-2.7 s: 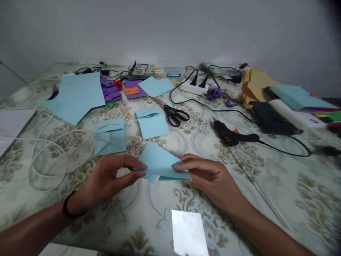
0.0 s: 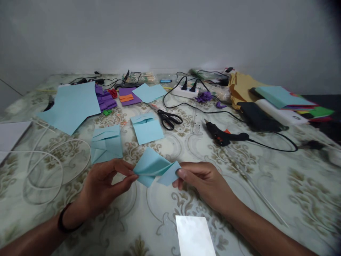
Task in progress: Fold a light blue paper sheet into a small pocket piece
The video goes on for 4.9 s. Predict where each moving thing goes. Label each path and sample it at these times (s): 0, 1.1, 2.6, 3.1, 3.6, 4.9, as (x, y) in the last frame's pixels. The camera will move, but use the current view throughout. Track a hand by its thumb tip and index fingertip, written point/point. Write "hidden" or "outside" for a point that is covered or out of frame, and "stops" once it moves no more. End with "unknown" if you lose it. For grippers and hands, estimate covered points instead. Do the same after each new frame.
light blue paper sheet: (155, 168) (154, 168) (151, 207) (150, 204) (149, 208) (151, 209)
right hand: (175, 169)/(175, 188) (174, 170)/(172, 182) (171, 195)/(170, 187) (175, 195)/(173, 200) (174, 199)/(174, 204) (176, 205)/(177, 203)

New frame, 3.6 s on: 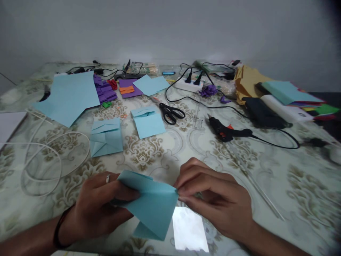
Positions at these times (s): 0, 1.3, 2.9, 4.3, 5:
light blue paper sheet: (151, 202) (153, 204) (156, 182) (155, 198) (153, 177)
right hand: (177, 194)/(177, 199) (179, 199)/(181, 198) (161, 185)/(155, 193) (179, 171)/(172, 191) (185, 181)/(172, 178)

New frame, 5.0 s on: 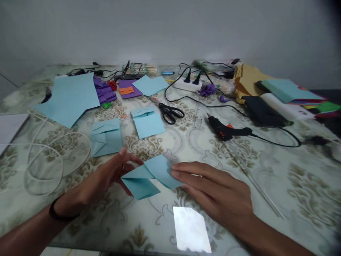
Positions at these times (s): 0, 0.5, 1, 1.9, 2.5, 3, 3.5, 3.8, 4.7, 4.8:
light blue paper sheet: (152, 176) (154, 169) (157, 177) (162, 189) (158, 185) (163, 198) (162, 213) (156, 208) (153, 211) (153, 212)
left hand: (126, 151)/(144, 163) (140, 170)/(140, 167) (143, 184)/(148, 176) (153, 187)/(148, 175) (153, 198)/(147, 193) (142, 192)/(152, 189) (149, 204)/(158, 200) (149, 205)/(156, 202) (151, 213)/(158, 199) (151, 216)/(159, 199)
right hand: (183, 180)/(170, 177) (173, 183)/(176, 166) (159, 188)/(156, 167) (157, 192)/(164, 202) (157, 192)/(164, 197) (169, 191)/(162, 191) (161, 202)/(159, 203) (164, 198)/(164, 202) (169, 197)/(185, 208) (170, 197)/(188, 208)

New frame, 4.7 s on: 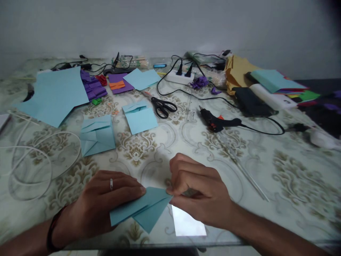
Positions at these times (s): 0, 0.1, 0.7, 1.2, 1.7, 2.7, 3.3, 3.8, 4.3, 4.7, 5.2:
light blue paper sheet: (145, 207) (145, 208) (150, 215) (143, 209) (132, 192) (147, 174) (149, 178) (150, 176) (162, 159) (156, 166) (150, 172)
left hand: (142, 209)/(149, 195) (141, 213)/(151, 195) (148, 217)/(156, 205) (141, 210)/(149, 195) (127, 194)/(137, 181) (139, 179)/(138, 185) (141, 189)/(137, 197) (136, 181)/(132, 191) (122, 160)/(117, 173) (133, 166)/(129, 178) (144, 183)/(139, 193)
right hand: (160, 191)/(177, 201) (161, 191)/(179, 201) (153, 203)/(153, 203) (165, 191)/(162, 201) (173, 182)/(174, 193) (154, 182)/(158, 187) (152, 189)/(150, 192) (154, 187)/(154, 187) (162, 170)/(163, 172) (157, 175)/(161, 179) (152, 180)/(154, 182)

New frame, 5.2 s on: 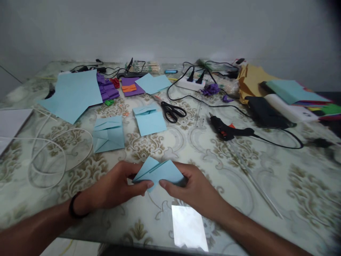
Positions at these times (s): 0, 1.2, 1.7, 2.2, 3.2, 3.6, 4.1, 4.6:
light blue paper sheet: (158, 173) (154, 179) (153, 179) (148, 180) (153, 182) (153, 170) (154, 175) (154, 181)
left hand: (152, 183)/(145, 192) (139, 171)/(149, 167) (133, 174)/(150, 156) (146, 173)/(148, 181) (149, 185)/(151, 194) (139, 178)/(144, 184) (144, 178)/(148, 185) (145, 180)/(151, 189)
right hand: (159, 181)/(161, 183) (179, 159)/(173, 162) (166, 173)/(166, 166) (165, 184)/(162, 182) (158, 188)/(158, 193) (168, 178)/(169, 183) (165, 179)/(165, 181) (160, 185)/(158, 187)

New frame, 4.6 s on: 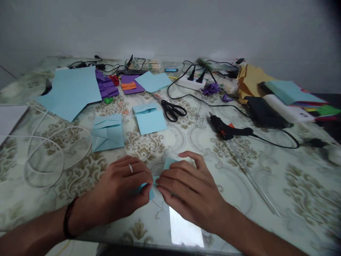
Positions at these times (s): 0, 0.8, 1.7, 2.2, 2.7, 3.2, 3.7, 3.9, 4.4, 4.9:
light blue paper sheet: (155, 180) (154, 182) (153, 181) (154, 184) (155, 178) (152, 163) (157, 177) (155, 180) (154, 185) (154, 177)
left hand: (147, 179)/(152, 188) (139, 177)/(144, 184) (147, 174)/(157, 170) (146, 190)/(157, 178) (140, 172)/(154, 160) (136, 160)/(143, 151) (144, 194)/(156, 175) (142, 187)/(157, 176) (148, 199)/(163, 183) (146, 195)/(155, 173)
right hand: (161, 184)/(159, 186) (168, 178)/(170, 188) (164, 193)/(164, 192) (174, 159)/(161, 154) (175, 176)/(165, 173) (172, 171)/(162, 161) (176, 169)/(167, 161) (175, 179)/(168, 165) (173, 192)/(163, 176) (172, 183)/(166, 173)

